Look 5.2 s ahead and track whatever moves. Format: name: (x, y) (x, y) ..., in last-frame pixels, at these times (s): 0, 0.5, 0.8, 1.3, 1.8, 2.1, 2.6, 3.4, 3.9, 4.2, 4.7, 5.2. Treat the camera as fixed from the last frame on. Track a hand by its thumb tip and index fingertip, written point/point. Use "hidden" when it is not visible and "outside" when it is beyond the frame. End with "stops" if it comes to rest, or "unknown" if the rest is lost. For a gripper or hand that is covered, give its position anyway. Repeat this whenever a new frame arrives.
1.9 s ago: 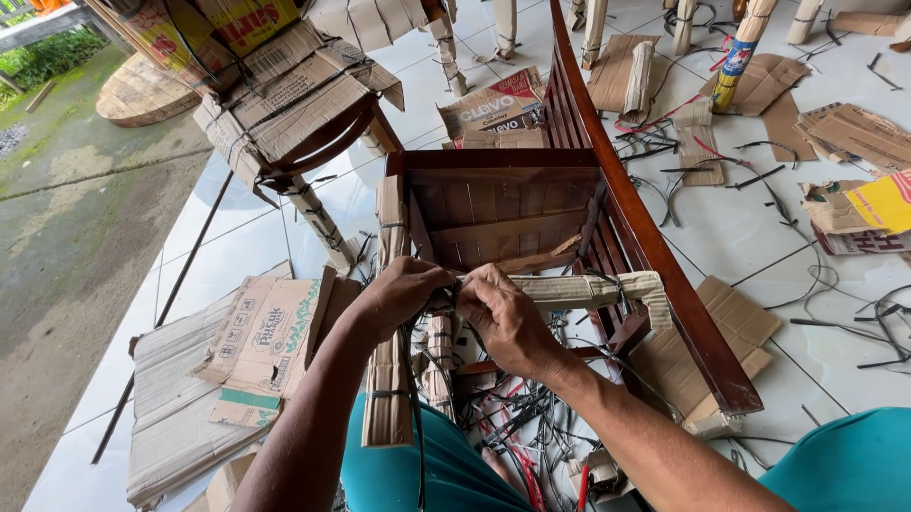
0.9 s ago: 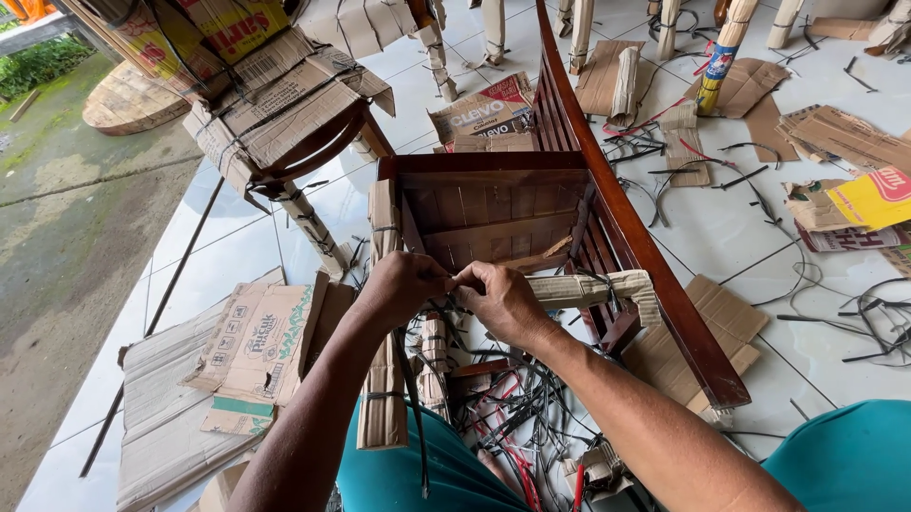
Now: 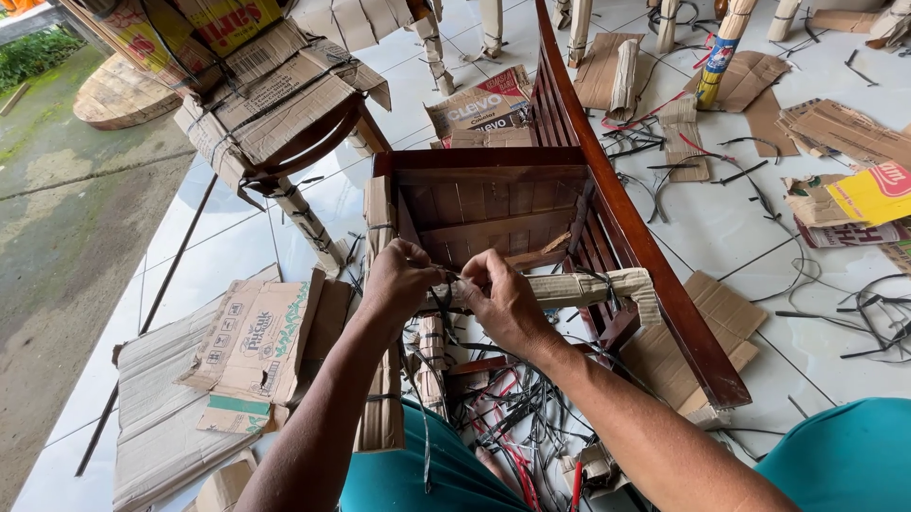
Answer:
black plastic tying string: (447, 284) (441, 293) (435, 307) (421, 302) (423, 318) (421, 311) (450, 278) (462, 251) (452, 257) (451, 256) (456, 254) (494, 256)
left hand: (442, 277)/(431, 266) (433, 272)/(436, 248) (416, 259)/(433, 249) (422, 253)/(402, 232) (427, 275)/(434, 246) (424, 254)/(413, 226) (456, 246)/(452, 230) (450, 266)/(455, 253) (428, 296)/(447, 283) (443, 291)/(443, 273) (457, 286)/(451, 279) (449, 277)/(444, 276)
right hand: (461, 280)/(462, 277) (459, 286)/(460, 300) (454, 321)/(457, 344) (444, 298)/(448, 324) (456, 287)/(461, 315) (458, 296)/(462, 326) (457, 288)/(456, 309) (456, 280)/(452, 288) (459, 269)/(451, 280) (457, 270)/(448, 278) (443, 281)/(451, 294) (543, 276)/(541, 257)

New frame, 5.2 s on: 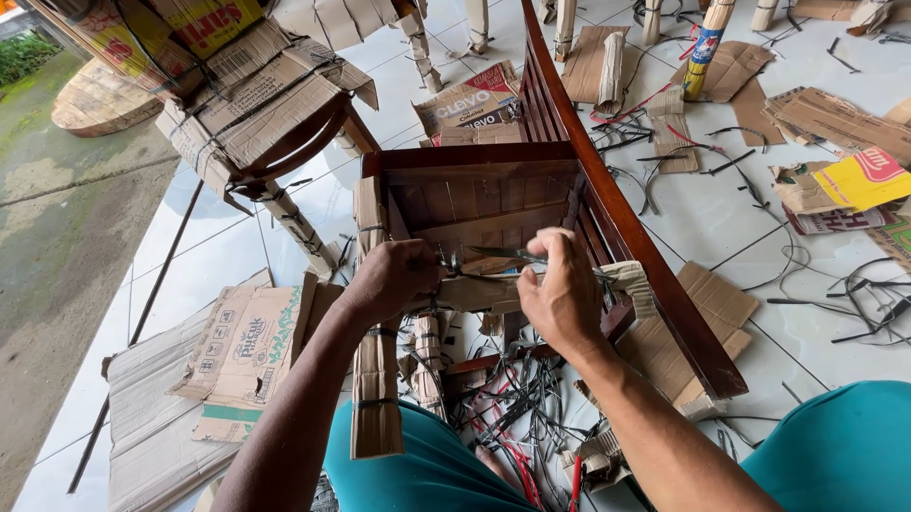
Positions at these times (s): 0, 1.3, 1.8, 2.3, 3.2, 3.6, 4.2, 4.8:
black plastic tying string: (487, 253) (445, 268) (452, 270) (451, 268) (442, 282) (458, 302) (497, 351) (498, 360)
red-handled scissors: (575, 488) (575, 488) (575, 488) (575, 488) (575, 488) (575, 488) (575, 488) (588, 507)
left hand: (442, 276)/(436, 275) (429, 273)/(427, 243) (425, 279)/(418, 233) (423, 280)/(416, 226) (425, 280)/(424, 283) (414, 267)/(412, 263) (443, 290)/(425, 280) (475, 324)/(457, 286)
right hand: (536, 272)/(534, 252) (440, 273)/(444, 269) (433, 284)/(438, 283) (448, 296)/(439, 300) (443, 287)/(442, 289) (461, 335)/(461, 341) (531, 383)/(525, 397) (575, 501)/(579, 508)

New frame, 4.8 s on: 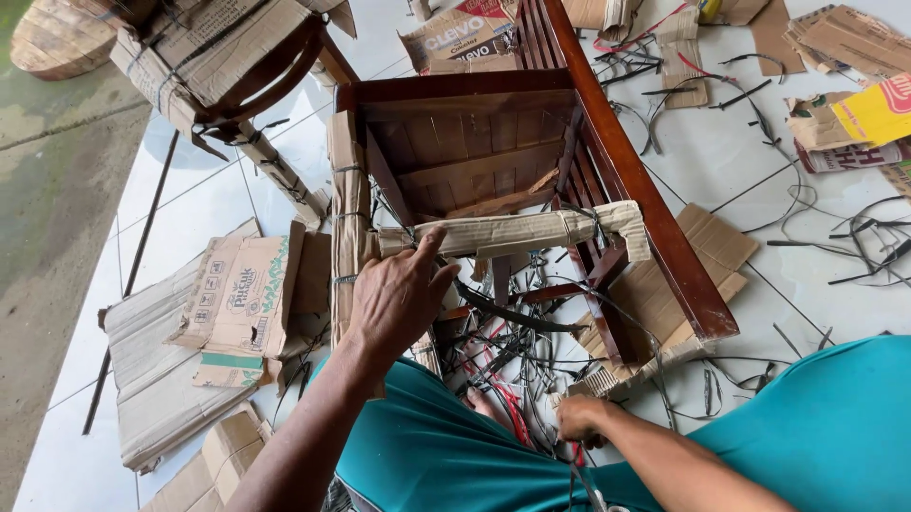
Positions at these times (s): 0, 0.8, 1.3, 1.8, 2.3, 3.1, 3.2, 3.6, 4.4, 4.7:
black plastic tying string: (484, 303) (484, 287) (470, 337) (464, 334) (470, 330) (463, 335) (466, 337) (471, 345) (499, 319) (496, 311)
red-handled scissors: (574, 441) (550, 336) (550, 373) (484, 281) (445, 273) (439, 269) (435, 267) (428, 277) (579, 411) (564, 415)
left hand: (459, 267)/(441, 228) (435, 258)/(436, 270) (441, 270)/(442, 275) (431, 274)/(444, 283) (431, 277)/(447, 283) (441, 283)/(454, 290) (443, 284)/(458, 290) (456, 293)/(470, 302) (473, 294)/(481, 297) (470, 289)/(479, 289)
right hand: (562, 435)/(566, 441) (552, 336)/(548, 330) (570, 398)/(557, 389) (482, 303)/(479, 301) (446, 290)/(442, 293) (455, 296)/(432, 290) (459, 292)/(428, 283) (464, 316)/(432, 311) (569, 394)/(575, 400) (528, 345)/(511, 302)

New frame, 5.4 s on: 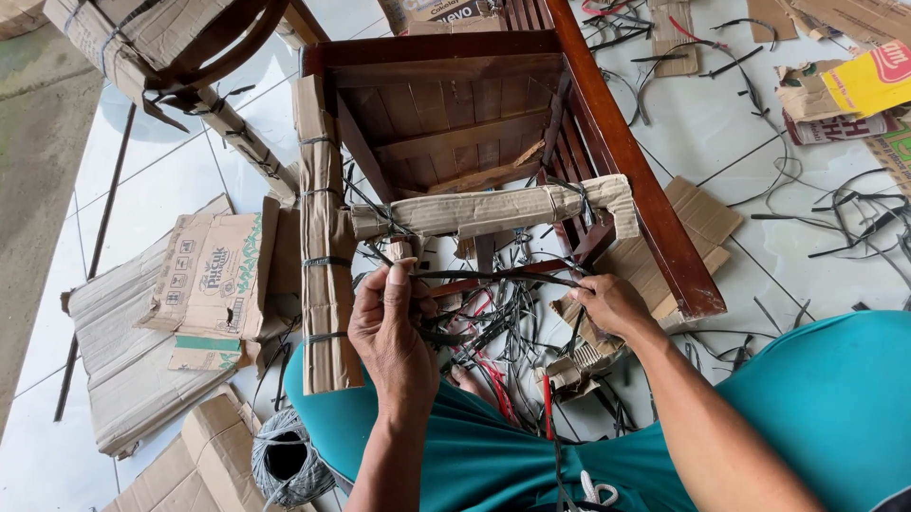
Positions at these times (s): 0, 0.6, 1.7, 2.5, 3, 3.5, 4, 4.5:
black plastic tying string: (491, 276) (534, 280) (553, 307) (525, 318) stops
left hand: (398, 271)/(412, 267) (496, 299)/(534, 321) (543, 343)/(549, 346) (520, 303)/(520, 315) (518, 303)/(510, 297) (534, 312)/(539, 309) (528, 308)/(526, 315) (523, 304)/(526, 313)
right hand: (576, 293)/(576, 289) (563, 293)/(548, 331) (557, 280)/(558, 293) (533, 324)/(532, 317) (529, 324)/(526, 323) (535, 316)/(529, 330) (528, 322)/(527, 330) (537, 318)/(534, 323)

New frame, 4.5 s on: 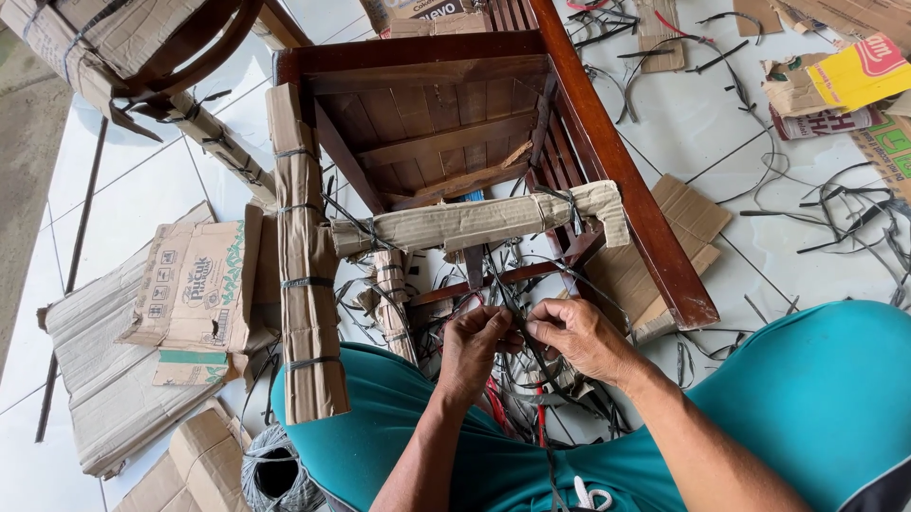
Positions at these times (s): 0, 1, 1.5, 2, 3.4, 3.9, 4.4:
black plastic tying string: (520, 324) (521, 323) (523, 325) (519, 304) (508, 248) (492, 247) (503, 243)
left hand: (511, 311)/(515, 319) (517, 321)/(522, 321) (523, 329)/(528, 329) (473, 308)/(479, 313) (507, 172)/(476, 219) (510, 173)/(478, 210) (524, 228)/(502, 201)
right hand: (526, 325)/(523, 331) (530, 318)/(523, 316) (526, 319)/(519, 324) (556, 292)/(551, 289) (511, 248)/(499, 241) (499, 227)/(497, 237) (514, 231)/(509, 245)

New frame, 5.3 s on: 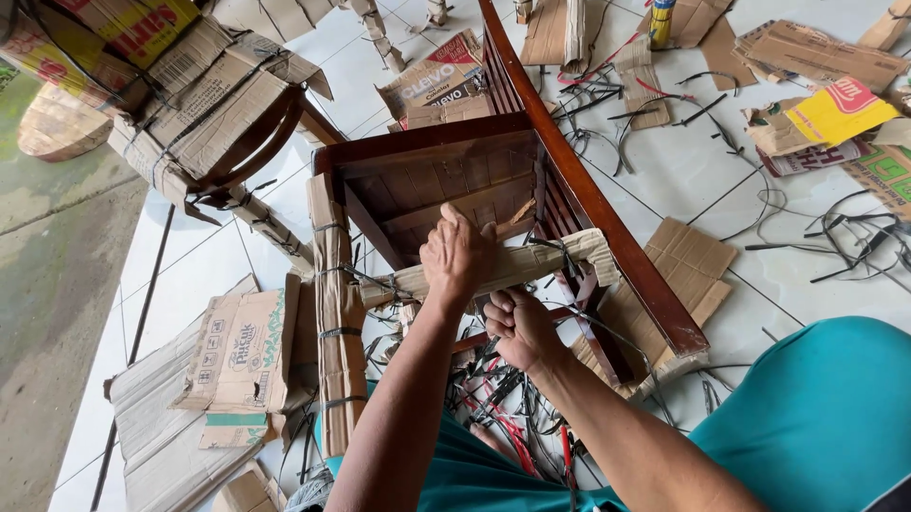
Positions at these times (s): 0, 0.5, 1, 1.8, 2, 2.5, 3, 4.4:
black plastic tying string: (498, 284) (492, 242) (502, 254) (502, 291) (499, 293) (506, 274) (508, 271) (499, 284)
left hand: (492, 227)/(458, 221) (490, 231)/(489, 234) (504, 257)/(498, 254) (511, 277)/(514, 272) (501, 274)/(502, 277) (516, 281)/(516, 280) (508, 306)/(491, 290) (497, 301)/(484, 265)
right hand: (497, 278)/(510, 296) (506, 291)/(510, 300) (503, 263)/(492, 271) (496, 337)/(487, 341) (507, 340)/(508, 350) (493, 286)/(491, 269) (535, 262)/(534, 280) (513, 301)/(502, 284)

